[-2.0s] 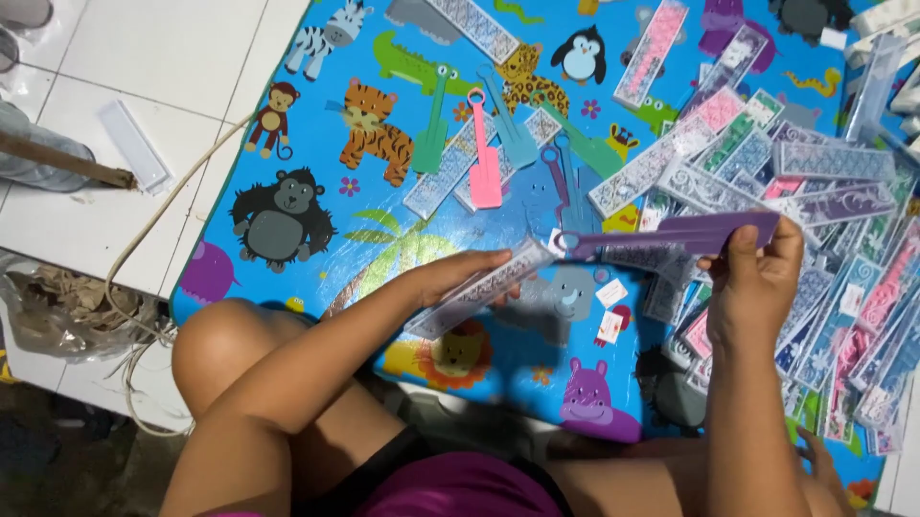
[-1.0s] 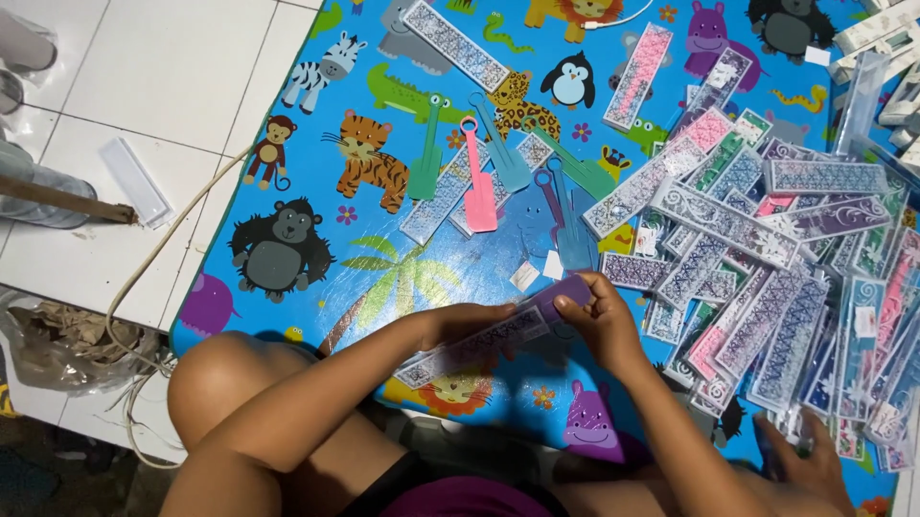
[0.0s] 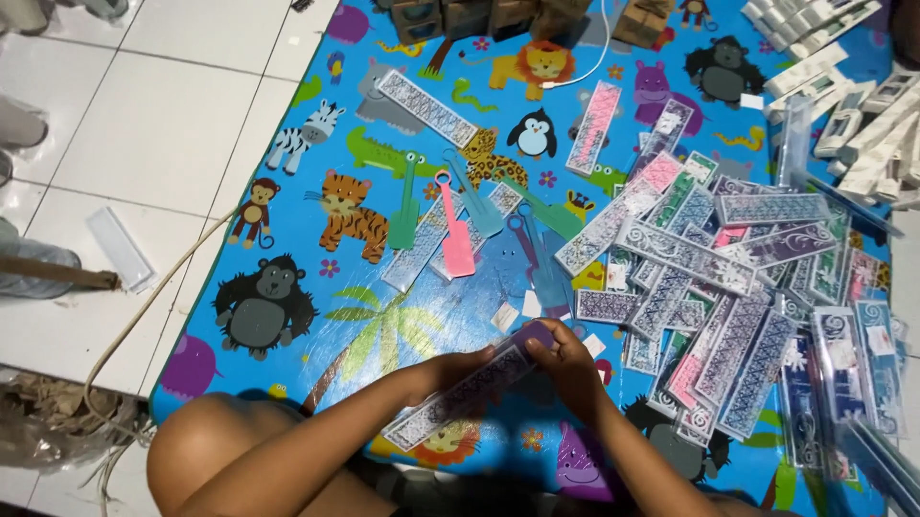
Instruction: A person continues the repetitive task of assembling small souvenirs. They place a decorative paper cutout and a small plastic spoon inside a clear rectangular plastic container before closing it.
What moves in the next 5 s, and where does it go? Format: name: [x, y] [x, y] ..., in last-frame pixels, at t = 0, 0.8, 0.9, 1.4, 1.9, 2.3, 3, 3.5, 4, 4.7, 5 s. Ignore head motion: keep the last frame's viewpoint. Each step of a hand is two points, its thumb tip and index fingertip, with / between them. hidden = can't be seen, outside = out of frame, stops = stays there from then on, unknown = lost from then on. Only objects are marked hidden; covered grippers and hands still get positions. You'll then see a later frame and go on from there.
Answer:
clear plastic case with patterned paper cutout: [457, 395] [537, 318] [537, 318] [470, 381] [495, 351] [505, 345] [498, 342] [501, 355] [451, 400] stops
purple plastic spoon: [497, 368] [570, 306] [570, 305] [503, 354] [507, 339] [510, 336] [506, 330] [512, 343] [497, 356] [497, 348] [494, 362]
left hand: [493, 352]/[505, 383] [471, 306]/[474, 307] [473, 308]/[475, 309] [506, 367]/[511, 369] [510, 373]/[506, 360] [511, 365]/[509, 342] [514, 358]/[511, 349] [511, 377]/[507, 363] [511, 387]/[483, 389] [522, 385]/[498, 403] [523, 396]/[507, 395]
right hand: [524, 339]/[521, 324] [624, 288]/[630, 272] [622, 288]/[628, 271] [526, 334]/[524, 315] [529, 332]/[529, 312] [536, 323]/[530, 309] [508, 344]/[509, 329] [504, 353]/[509, 341] [513, 363]/[514, 359] [510, 357]/[514, 350] [508, 371]/[518, 370]

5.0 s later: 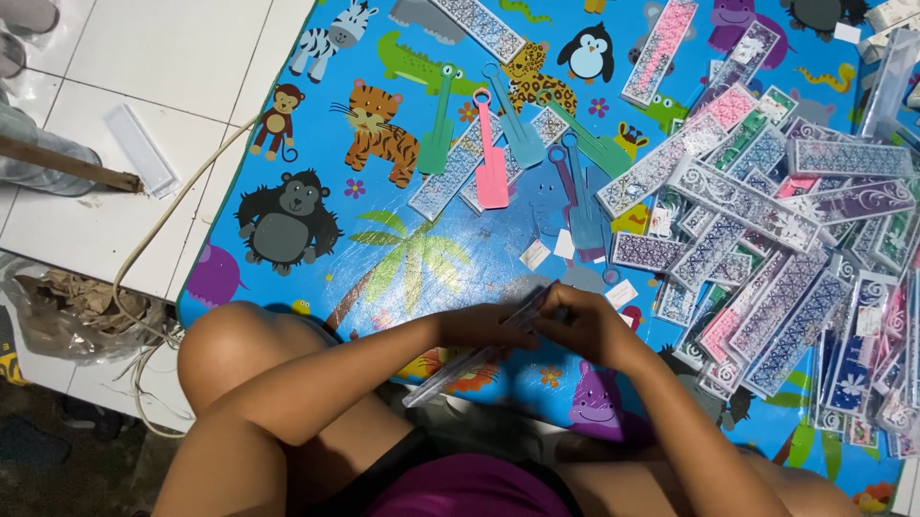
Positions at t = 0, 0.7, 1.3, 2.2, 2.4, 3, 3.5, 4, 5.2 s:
clear plastic case with patterned paper cutout: [471, 350] [481, 329] [534, 303] [540, 288] [540, 289] [537, 288] [534, 286] [528, 295] [530, 300]
purple plastic spoon: [519, 312] [526, 296] [547, 287] [548, 280] [546, 282] [538, 285] [536, 283] [528, 293] [532, 297]
left hand: [548, 349]/[529, 347] [543, 320]/[529, 328] [542, 315]/[536, 319] [541, 305]/[536, 288] [539, 307]/[535, 292] [536, 300]/[518, 312] [537, 295]/[518, 308] [536, 310]/[514, 312] [537, 314]/[520, 315]
right hand: [533, 322]/[543, 323] [549, 303]/[548, 290] [557, 296]/[563, 283] [587, 269]/[589, 259] [579, 276]/[581, 267] [561, 285]/[578, 270] [562, 281]/[572, 279] [571, 287]/[575, 281] [565, 293]/[567, 276]

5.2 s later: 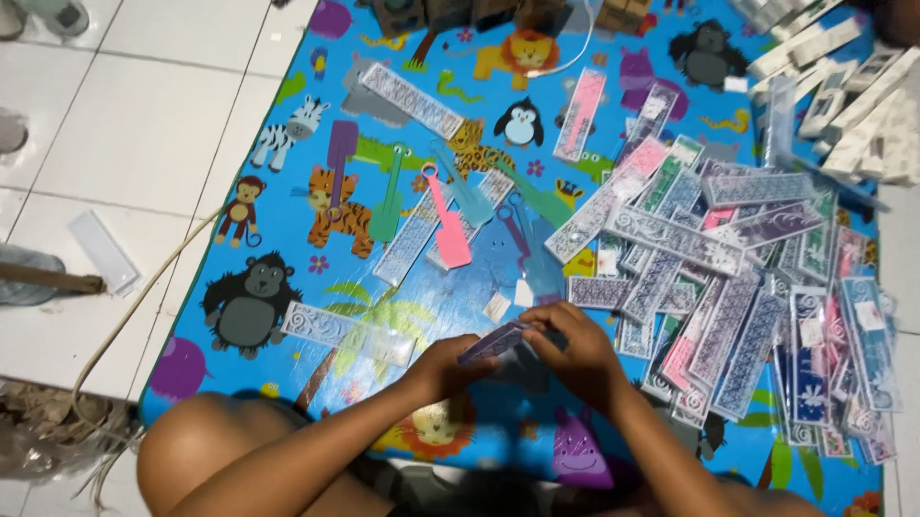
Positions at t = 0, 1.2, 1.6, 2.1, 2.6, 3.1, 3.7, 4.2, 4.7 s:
clear plastic case with patterned paper cutout: [493, 346] [490, 344] [496, 345] [496, 343] [495, 343] [496, 346] [468, 328] stops
purple plastic spoon: [494, 343] [494, 340] [497, 342] [498, 340] [496, 340] [496, 344] [471, 319] stops
left hand: [502, 359]/[488, 362] [501, 356]/[490, 366] [500, 363]/[486, 368] [497, 360]/[490, 356] [504, 357]/[492, 362] [504, 365]/[489, 370] [486, 320]/[480, 309] [480, 322]/[477, 311] [489, 336]/[495, 331]
right hand: [524, 335]/[523, 318] [518, 336]/[525, 311] [522, 332]/[528, 314] [521, 332]/[524, 311] [525, 329]/[535, 336] [523, 338]/[534, 345] [541, 319]/[544, 313] [486, 378]/[492, 376] [475, 381]/[491, 380]

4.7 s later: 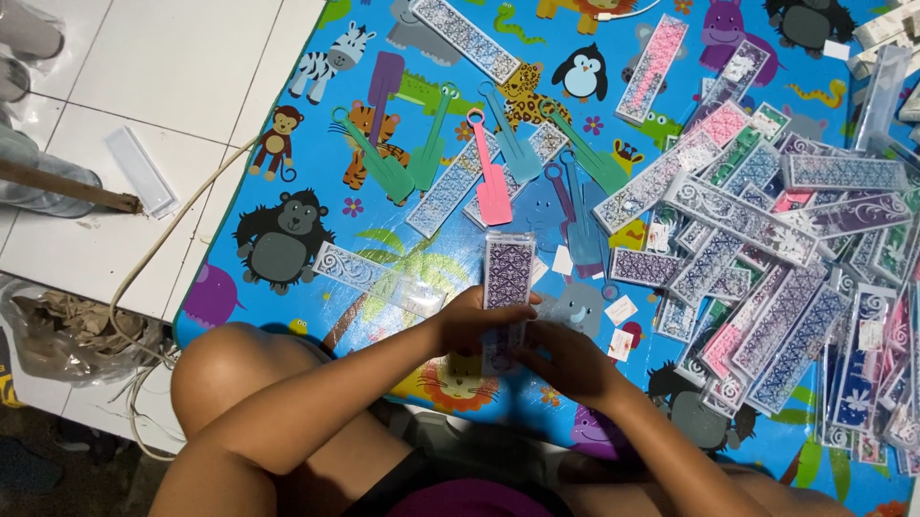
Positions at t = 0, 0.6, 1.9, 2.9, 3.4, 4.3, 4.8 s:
clear plastic case with patterned paper cutout: [506, 302] [518, 279] [469, 287] [478, 277] [475, 272] [501, 293] [524, 283]
purple plastic spoon: [507, 290] [518, 270] [468, 279] [476, 268] [474, 264] [501, 285] [525, 280]
small white paper label: [621, 310] [621, 310] [596, 296] [567, 297] [575, 306] [552, 297] [573, 273]
left hand: [527, 306]/[532, 302] [500, 250]/[498, 229] [454, 266]/[453, 252] [457, 256]/[463, 239] [457, 247]/[460, 237] [488, 271]/[493, 252] [512, 275]/[520, 254]
right hand: [505, 350]/[520, 350] [553, 306]/[551, 299] [602, 302]/[606, 298] [583, 298]/[577, 291] [589, 303]/[583, 293] [578, 288]/[565, 238] [599, 268]/[594, 245]

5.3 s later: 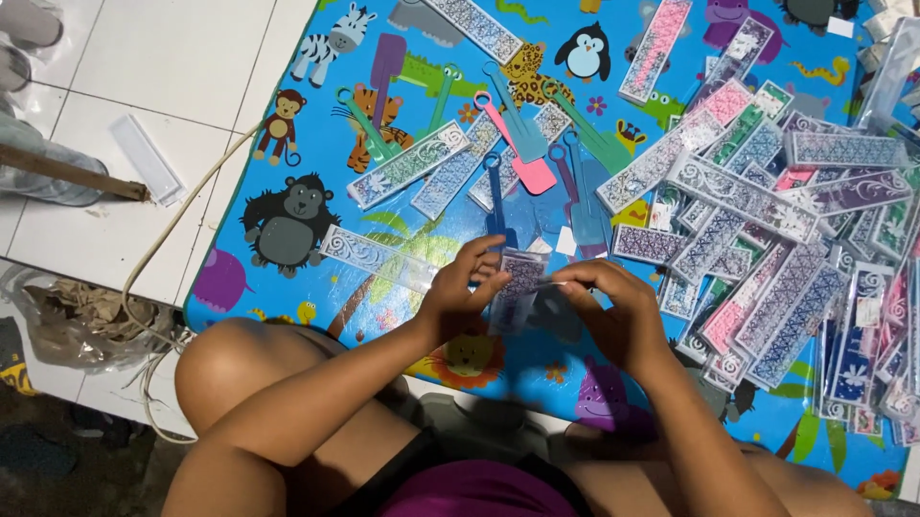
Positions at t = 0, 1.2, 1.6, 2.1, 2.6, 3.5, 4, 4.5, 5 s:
left hand: [506, 272]/[499, 238] [514, 287]/[521, 271] [510, 284]/[518, 275] [504, 286]/[514, 279] [507, 281]/[514, 263] [502, 272]/[517, 272] [518, 291]/[530, 289] [521, 294]/[534, 290] [516, 286]/[536, 287]
right hand: [562, 280]/[552, 274] [544, 299]/[527, 299] [552, 290]/[536, 281] [549, 289]/[540, 287] [549, 293]/[533, 289] [557, 284]/[546, 278] [573, 273]/[563, 268] [557, 274]/[548, 273] [538, 289]/[541, 282]

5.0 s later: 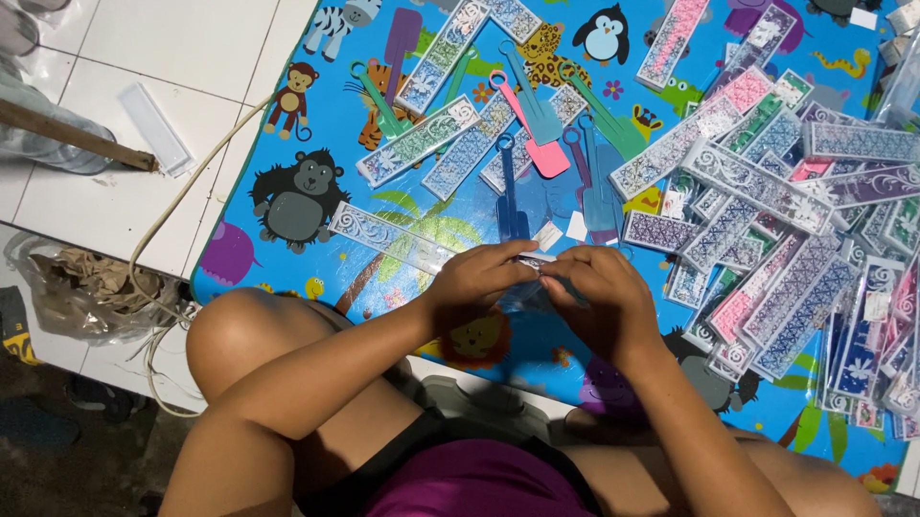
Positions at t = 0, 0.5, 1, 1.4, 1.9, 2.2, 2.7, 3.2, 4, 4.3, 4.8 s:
left hand: [519, 275]/[539, 276] [528, 270]/[534, 246] [526, 270]/[532, 252] [528, 276]/[540, 266] [530, 274]/[539, 260] [534, 280]/[540, 261] [540, 286]/[535, 265] [541, 277]/[535, 268] [525, 287]/[534, 277] [521, 285]/[522, 276] [530, 297]/[513, 280]
right hand: [540, 279]/[544, 272] [553, 269]/[550, 265] [556, 270]/[560, 263] [563, 262]/[561, 259] [549, 273]/[545, 265] [547, 274]/[544, 270] [540, 282]/[548, 283] [545, 283]/[545, 276] [558, 289]/[547, 280] [571, 290]/[550, 286] [539, 298]/[540, 296]

